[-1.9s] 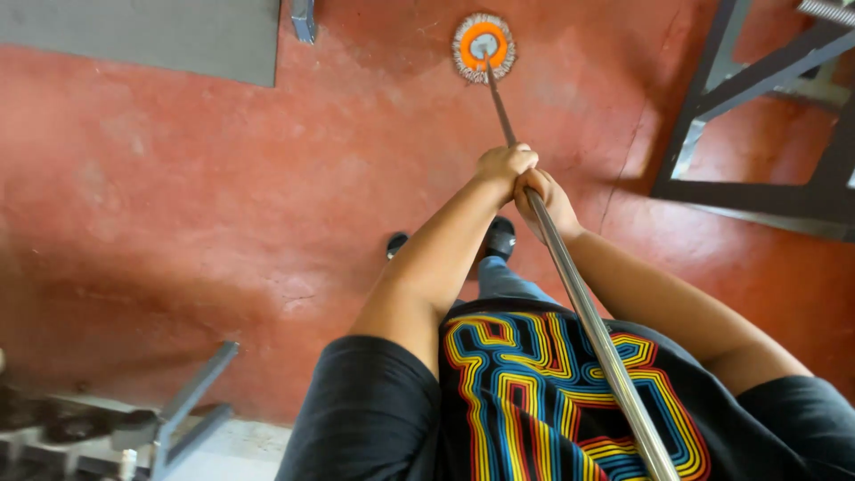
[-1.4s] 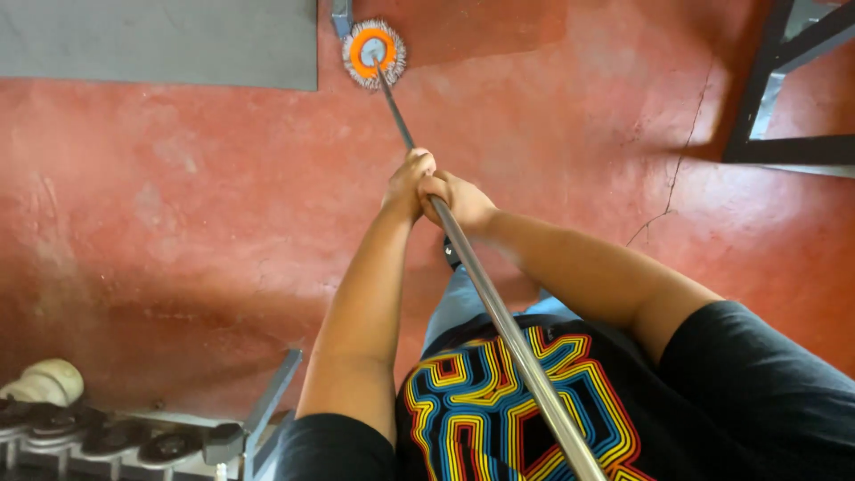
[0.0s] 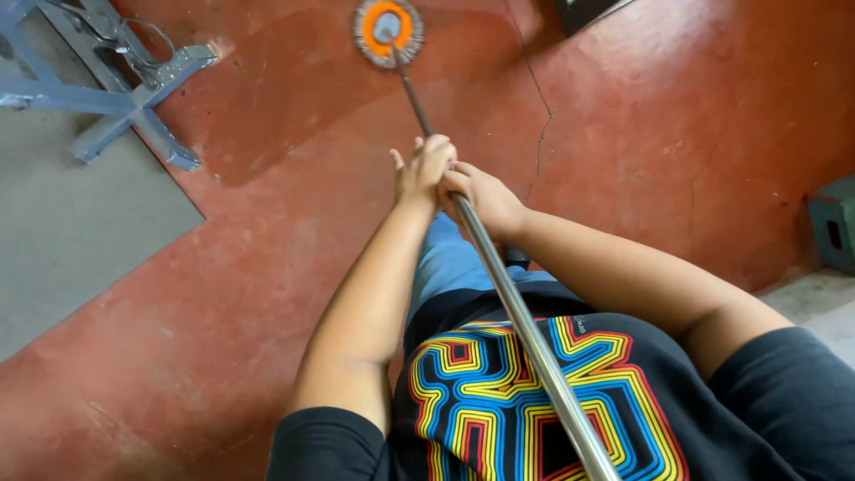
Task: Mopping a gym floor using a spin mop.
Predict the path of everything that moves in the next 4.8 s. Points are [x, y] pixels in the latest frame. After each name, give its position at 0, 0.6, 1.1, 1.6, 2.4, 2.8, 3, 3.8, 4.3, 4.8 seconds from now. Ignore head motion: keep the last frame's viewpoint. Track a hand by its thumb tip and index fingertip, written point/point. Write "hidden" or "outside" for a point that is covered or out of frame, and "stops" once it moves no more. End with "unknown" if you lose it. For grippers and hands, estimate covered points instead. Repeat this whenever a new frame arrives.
spin mop with orange head and steel handle: [425, 127] [406, 54] [601, 222] [633, 256] [618, 225] [535, 410] [494, 450] [641, 408] [613, 393] outside
left hand: [450, 164]/[453, 163] [449, 102]/[440, 106] [615, 271]/[604, 261] [615, 298]/[612, 291] [568, 263]/[570, 254] [488, 414]/[494, 409] [451, 439]/[453, 435] [593, 394]/[592, 395] [579, 407]/[580, 403] outside
right hand: [448, 204]/[447, 195] [436, 127]/[434, 123] [603, 302]/[604, 296] [607, 325]/[609, 320] [574, 284]/[576, 280] [486, 445]/[491, 440] outside [606, 427]/[608, 429] [587, 456]/[611, 464] outside

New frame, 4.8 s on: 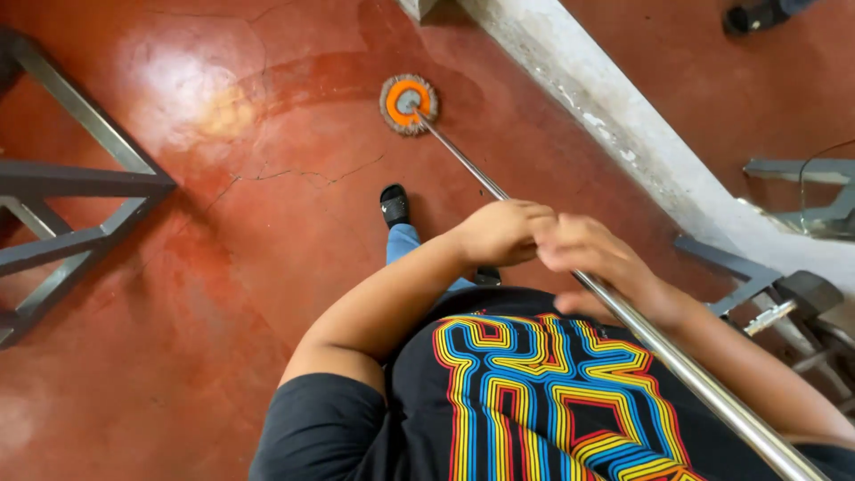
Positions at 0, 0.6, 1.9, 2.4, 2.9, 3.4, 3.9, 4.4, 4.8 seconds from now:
spin mop with orange head and steel handle: [497, 191] [380, 73] [463, 239] [362, 157] [280, 91] [356, 232] [378, 324] [240, 206] [212, 194]
left hand: [541, 247]/[548, 233] [438, 126]/[428, 124] [500, 252]/[495, 256] [415, 182]/[410, 184] [347, 125]/[339, 128] [410, 241]/[402, 247] [432, 314]/[426, 318] [318, 213]/[311, 214] [291, 203]/[282, 208]
right hand: [551, 301]/[542, 260] [412, 144]/[416, 158] [514, 326]/[529, 326] [387, 224]/[405, 230] [296, 149]/[318, 160] [387, 303]/[406, 303] [411, 421]/[432, 409] [248, 275]/[277, 276] [221, 258]/[251, 263]

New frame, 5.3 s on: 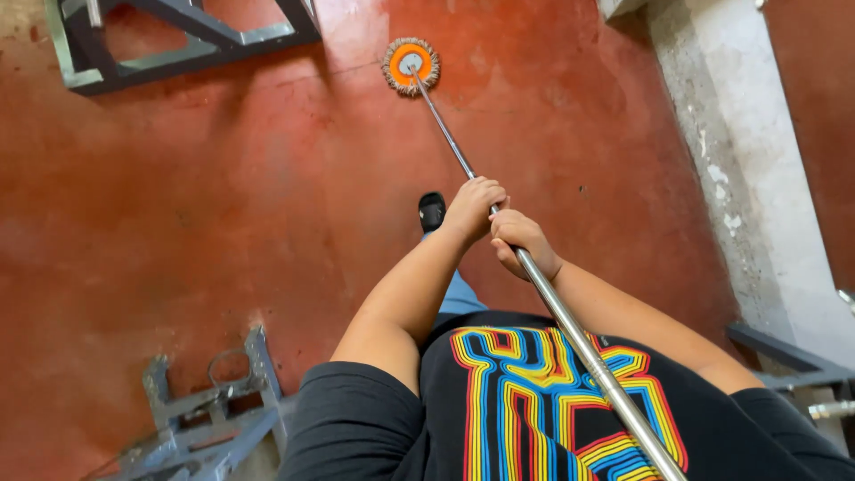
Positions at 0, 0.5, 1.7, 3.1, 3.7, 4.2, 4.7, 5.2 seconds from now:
spin mop with orange head and steel handle: [469, 172] [453, 222] [350, 121] [249, 165] [287, 245] [350, 366] [297, 274] [235, 149]
left hand: [502, 207]/[498, 206] [490, 252]/[488, 250] [404, 158]/[397, 161] [322, 195]/[314, 197] [355, 253]/[348, 260] [411, 360]/[406, 363] [366, 277]/[359, 284] [312, 174]/[302, 179]
right hand: [491, 236]/[501, 250] [477, 305]/[493, 312] [353, 176]/[371, 192] [225, 231]/[257, 239] [280, 325]/[304, 331] outside [293, 360]/[322, 362] [225, 197]/[254, 212]

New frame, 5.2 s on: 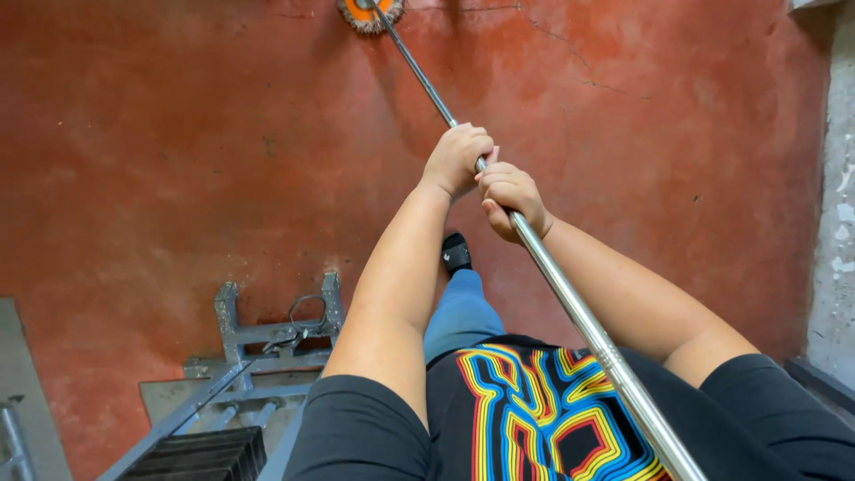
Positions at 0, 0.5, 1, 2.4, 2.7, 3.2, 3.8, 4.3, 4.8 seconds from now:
spin mop with orange head and steel handle: [450, 120] [533, 248] [672, 381] [674, 294] [720, 398] [726, 311] [762, 129] outside [786, 116]
left hand: [495, 155]/[485, 159] [563, 265]/[552, 261] [677, 385]/[676, 383] [677, 317]/[670, 314] [703, 394]/[701, 394] [714, 331]/[710, 331] [747, 193]/[747, 191] [777, 63]/[770, 67] [763, 167]/[755, 167]
right hand: [483, 198]/[491, 213] [587, 352]/[586, 354] outside [747, 414]/[727, 414] outside [821, 449]/[792, 445] outside/[833, 244] outside outside/[853, 219]

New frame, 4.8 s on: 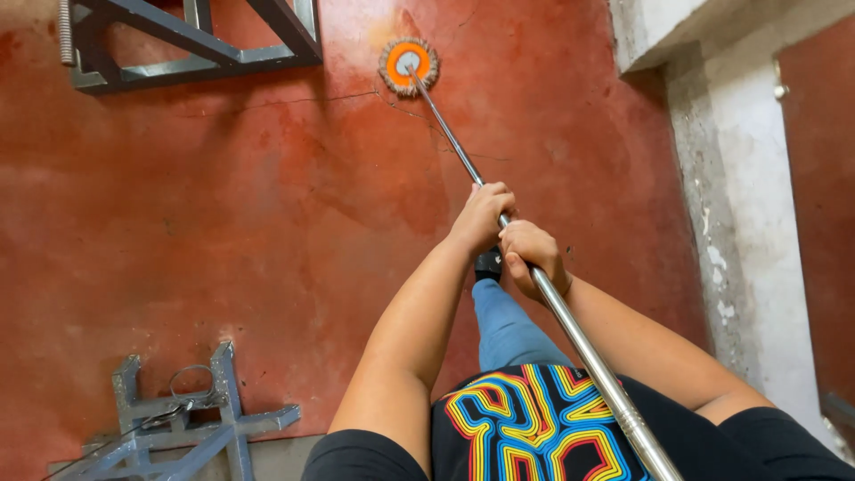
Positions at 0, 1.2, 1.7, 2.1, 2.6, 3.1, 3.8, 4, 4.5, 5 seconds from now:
spin mop with orange head and steel handle: [476, 176] [488, 225] [451, 68] [425, 28] [472, 152] [598, 407] [623, 155] [624, 94] [650, 217] [729, 473]
left hand: [515, 218]/[507, 219] [535, 267]/[528, 270] [517, 120]/[503, 124] [484, 93]/[469, 95] [516, 211]/[502, 212] [617, 430]/[601, 431] [639, 209]/[618, 214] [642, 150]/[620, 160] [666, 260]/[643, 267] outside
right hand: [507, 252]/[513, 269] [518, 330]/[525, 340] [472, 113]/[486, 141] [425, 55]/[438, 93] [484, 229]/[487, 253] outside [674, 234]/[660, 263] [676, 154]/[661, 189] [701, 318]/[685, 337] outside

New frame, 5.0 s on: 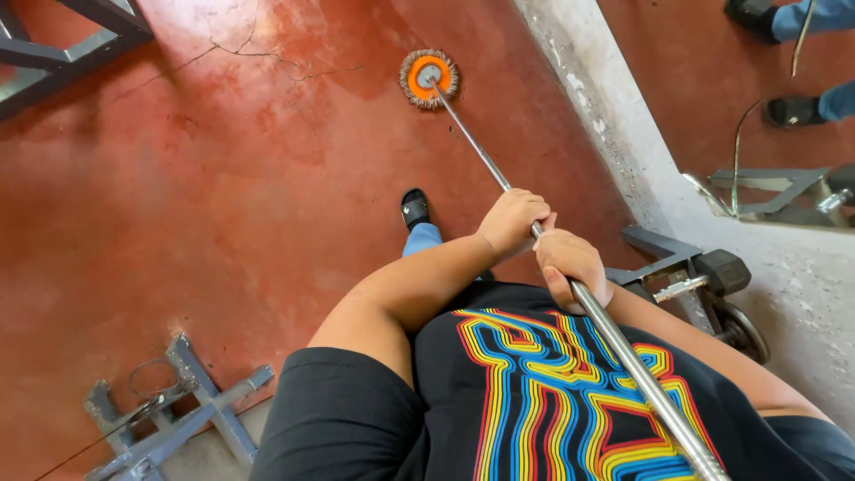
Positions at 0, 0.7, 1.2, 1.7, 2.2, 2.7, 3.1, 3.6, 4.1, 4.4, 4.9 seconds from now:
spin mop with orange head and steel handle: [502, 182] outside outside outside outside [618, 172] [642, 307] [573, 424] [585, 311] [624, 218] [634, 179]
left hand: [545, 221]/[533, 227] [484, 50]/[477, 52] [501, 33]/[488, 36] [533, 28]/[516, 32] [557, 63]/[541, 63] [630, 229]/[614, 228] [645, 357]/[629, 348] [579, 468]/[573, 460] [596, 352]/[583, 346] [634, 269]/[624, 267] [655, 233]/[647, 240]
right hand: [543, 263]/[548, 282] [467, 16]/[477, 47] [475, 11]/[483, 40] outside/[513, 30] [553, 33]/[549, 64] [653, 253]/[639, 266] [686, 421]/[660, 424] outside [599, 421]/[593, 422] [660, 320]/[650, 326] [691, 283]/[688, 297]

